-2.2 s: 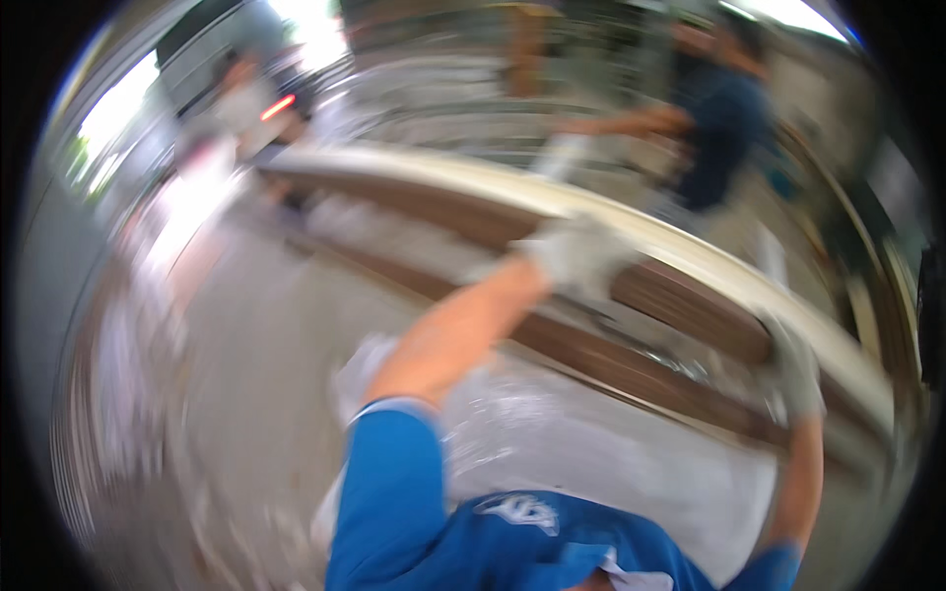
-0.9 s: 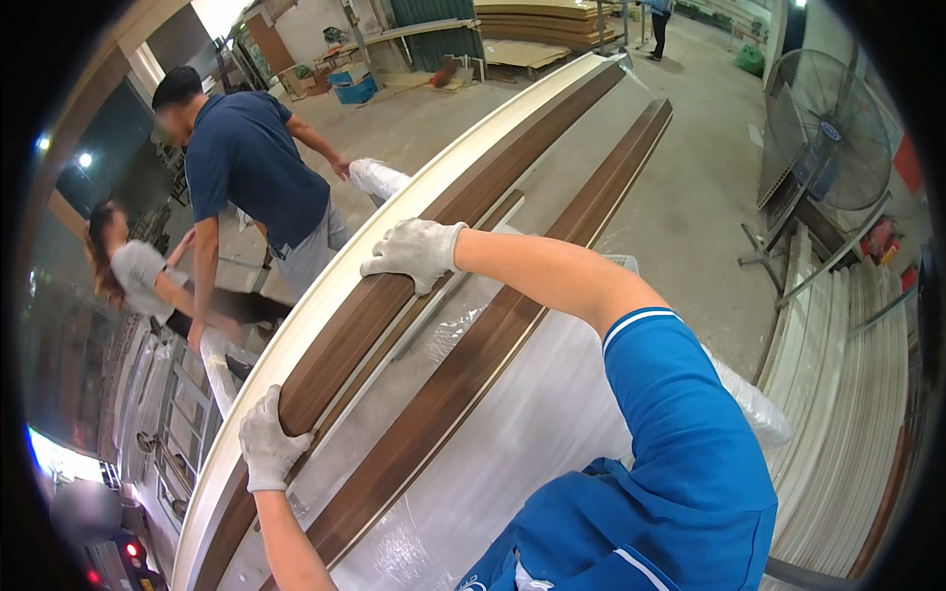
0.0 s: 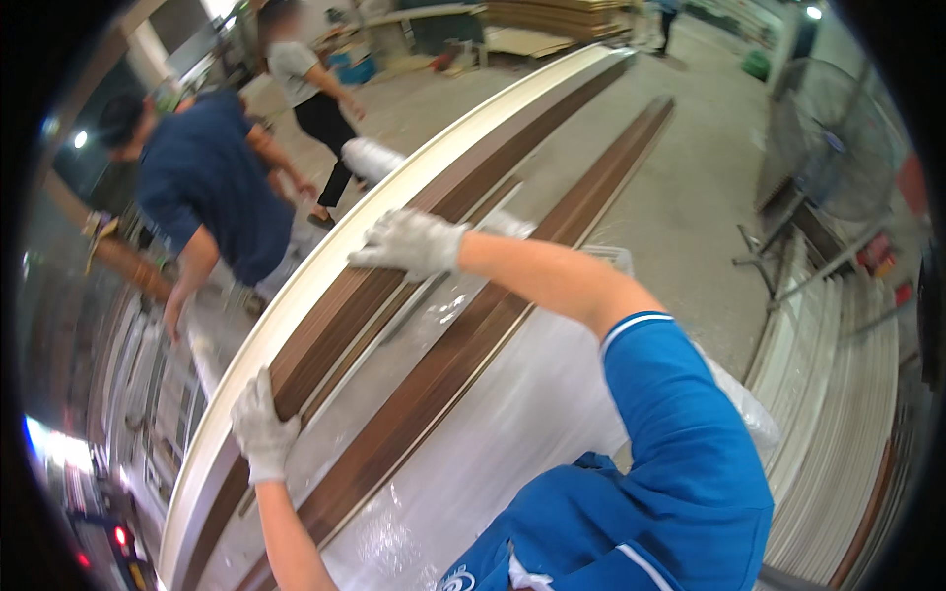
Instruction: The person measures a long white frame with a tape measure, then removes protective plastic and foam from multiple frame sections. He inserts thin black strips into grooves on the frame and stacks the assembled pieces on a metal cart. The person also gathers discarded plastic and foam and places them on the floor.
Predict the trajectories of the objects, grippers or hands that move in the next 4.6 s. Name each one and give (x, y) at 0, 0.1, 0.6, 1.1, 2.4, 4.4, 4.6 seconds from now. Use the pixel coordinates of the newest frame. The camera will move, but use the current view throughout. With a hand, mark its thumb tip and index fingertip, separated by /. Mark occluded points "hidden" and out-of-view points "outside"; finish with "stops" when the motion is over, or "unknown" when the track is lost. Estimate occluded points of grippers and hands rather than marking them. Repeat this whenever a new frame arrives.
long white and brown frame section: (328, 295) (332, 290) (331, 283) (318, 300) (223, 508) stops
long brown wood-grain trim: (443, 369) (443, 369) (443, 369) (443, 369) (413, 396) (381, 419) (382, 421)
left hand: (293, 416)/(259, 366) (292, 415)/(258, 366) (298, 415)/(263, 365) (301, 416)/(269, 360) (353, 498)/(359, 479) (357, 491)/(357, 474) (365, 491)/(357, 477)
right hand: (403, 275)/(354, 260) (405, 276)/(356, 259) (412, 270)/(360, 254) (416, 276)/(356, 250) (463, 405)/(401, 383) (482, 387)/(406, 371) (482, 391)/(407, 376)

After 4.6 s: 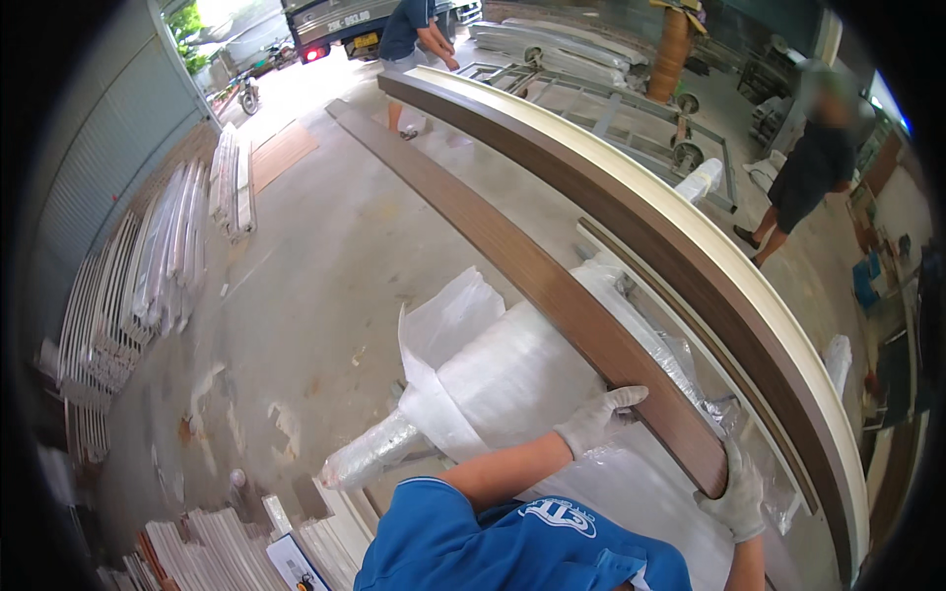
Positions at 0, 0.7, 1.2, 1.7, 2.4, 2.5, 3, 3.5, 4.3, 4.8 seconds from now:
long brown wood-grain trim: (621, 359) (624, 377) (639, 400) (645, 420) (819, 249) (818, 219) (805, 266) (779, 295) (790, 304) (802, 314)
white foam wrapping sheet: (547, 399) (547, 399) (547, 399) (547, 399) (547, 399) (547, 399) (547, 399) (547, 399) (547, 399) (656, 420)
left hand: (640, 387)/(636, 369) (634, 392)/(642, 379) (633, 389)/(640, 384) (616, 400)/(626, 381) (830, 247)/(826, 237) (842, 230)/(833, 223) (808, 246)/(799, 250) (778, 256)/(761, 266) (490, 303)/(483, 276) (574, 487)/(597, 475)
right hand: (700, 496)/(730, 438) (712, 519)/(739, 469) (687, 486)/(713, 433) (686, 497)/(706, 437) (879, 394)/(897, 309) (884, 371)/(898, 292) (843, 353)/(845, 302) (809, 367)/(804, 333) (784, 377)/(795, 328) (775, 448)/(801, 419)

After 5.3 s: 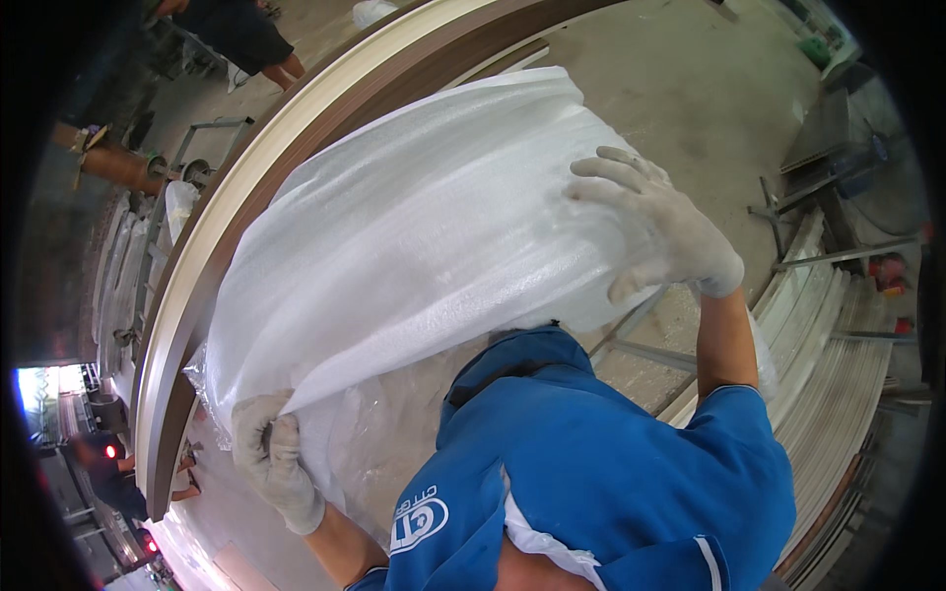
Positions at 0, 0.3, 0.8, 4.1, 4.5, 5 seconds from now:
white foam wrapping sheet: (421, 236) (373, 241) (177, 193) (323, 555) outside outside
clear plastic wrap: (370, 428) (370, 428) (378, 320) outside outside outside
left hand: (290, 413)/(283, 398) (376, 437)/(320, 416) (539, 256)/(495, 202) outside outside outside
right hand: (600, 237)/(592, 187) (589, 101)/(585, 87) (241, 79)/(241, 26) (229, 538)/(223, 573) outside outside

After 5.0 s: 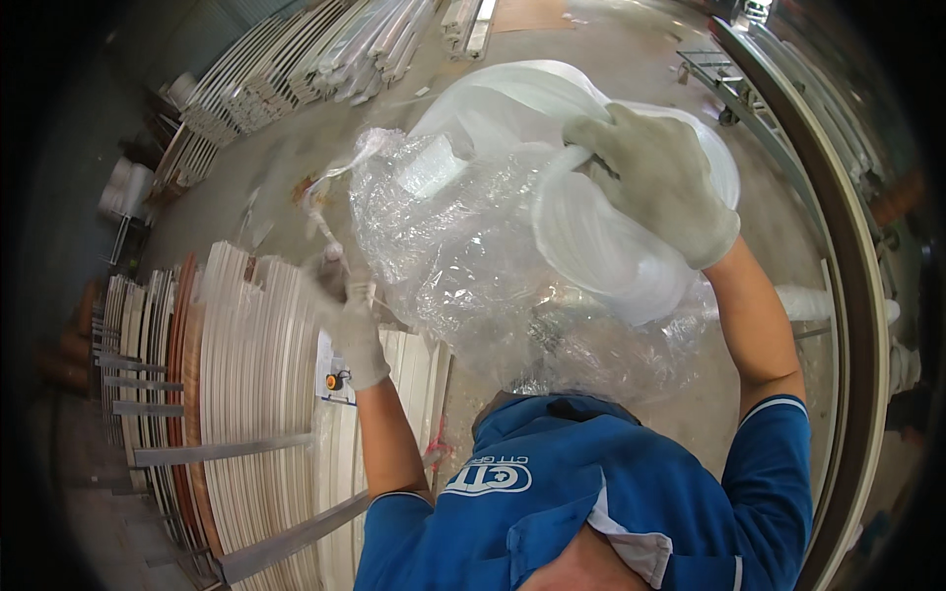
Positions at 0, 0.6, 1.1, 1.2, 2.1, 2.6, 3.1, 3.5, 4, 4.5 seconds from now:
white foam wrapping sheet: (599, 192) (626, 164) (663, 129) (664, 135) (758, 175) (791, 185) (688, 124) (578, 170) (483, 190) (478, 135)
clear plastic wrap: (480, 266) (540, 304) (507, 256) (512, 261) (619, 292) (356, 221) (311, 279) (274, 225) (342, 203) (373, 163)
left hand: (362, 265)/(326, 254) (466, 255)/(466, 235) (407, 279)/(448, 239) (401, 282)/(445, 238) (602, 309)/(596, 280) (287, 288)/(268, 288) (239, 298)/(237, 297) (214, 258)/(218, 249) (317, 240)/(313, 231) (337, 172)/(327, 174)
right hand: (589, 160)/(579, 140) (610, 102)/(599, 76) (740, 134)/(720, 100) (744, 157)/(725, 120) (835, 207)/(845, 187) (902, 278)/(913, 275) (819, 166)/(828, 146) (531, 187)/(517, 168) (399, 251)/(392, 223) (442, 142)/(424, 125)

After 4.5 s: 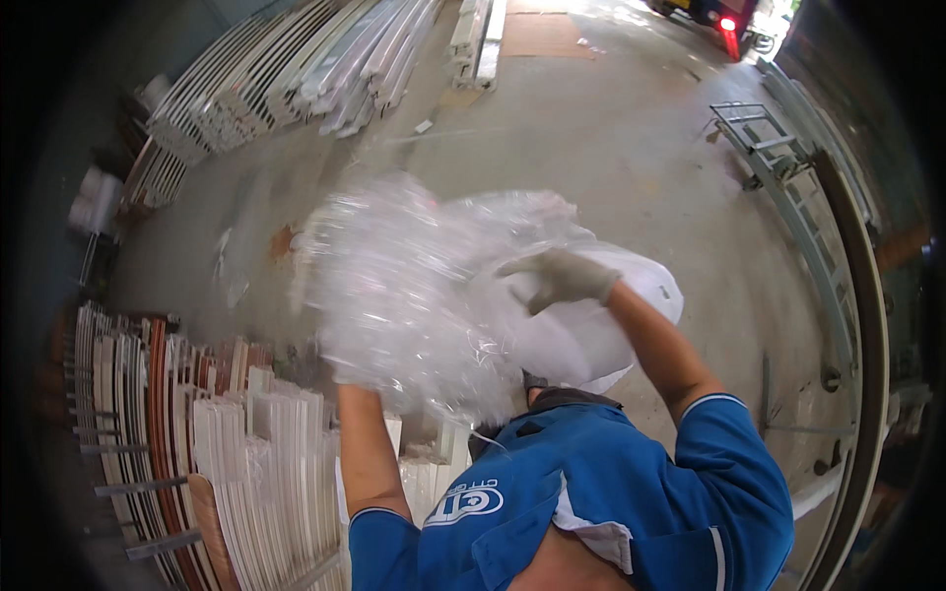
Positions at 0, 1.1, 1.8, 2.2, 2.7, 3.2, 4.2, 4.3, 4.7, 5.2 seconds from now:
white foam wrapping sheet: (591, 318) (469, 237) (399, 211) (381, 205) (353, 219) (330, 226) (344, 226) (348, 219) (369, 193) (387, 191)
clear plastic wrap: (406, 295) (316, 236) (281, 249) (272, 234) (295, 350) (282, 350) (273, 343) stops
left hand: (356, 313)/(337, 304) (276, 258)/(271, 254) (255, 254)/(256, 256) (252, 241)/(253, 246) (307, 347)/(302, 366) (288, 350)/(298, 359) (266, 353)/(274, 359) (259, 360)/(267, 366) (266, 337)/(272, 341) (276, 299)/(280, 301)
right hand: (536, 317)/(504, 276) (457, 226)/(428, 185) (333, 241)/(321, 219) (362, 195)/(353, 189) (353, 201)/(356, 196) (323, 207)/(324, 203) (359, 209)/(361, 204) (357, 203)/(360, 198) (385, 180)/(389, 172) (397, 190)/(405, 184)

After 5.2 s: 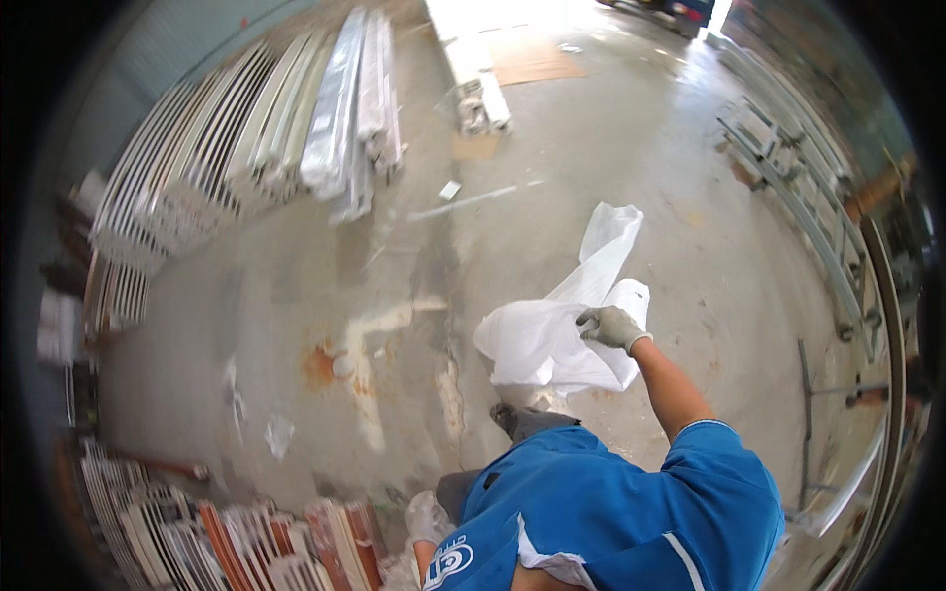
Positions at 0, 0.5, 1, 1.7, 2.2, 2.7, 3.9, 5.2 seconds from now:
white foam wrapping sheet: (562, 337) (589, 325) (642, 397) (747, 425) (777, 354) (804, 301) (799, 201) (827, 178)
left hand: (430, 492)/(427, 488) (427, 417)/(418, 399) (538, 399)/(547, 344) (692, 479)/(708, 465) (722, 368)/(728, 364) (810, 301)/(804, 327) (815, 216)/(810, 220) (826, 179)/(826, 185)
right hand: (585, 339)/(581, 324) (546, 356)/(544, 335) (706, 411)/(712, 396) (748, 404)/(758, 388) (794, 327)/(810, 318) (752, 361)/(776, 375) (804, 248)/(804, 247) (818, 229)/(820, 240)

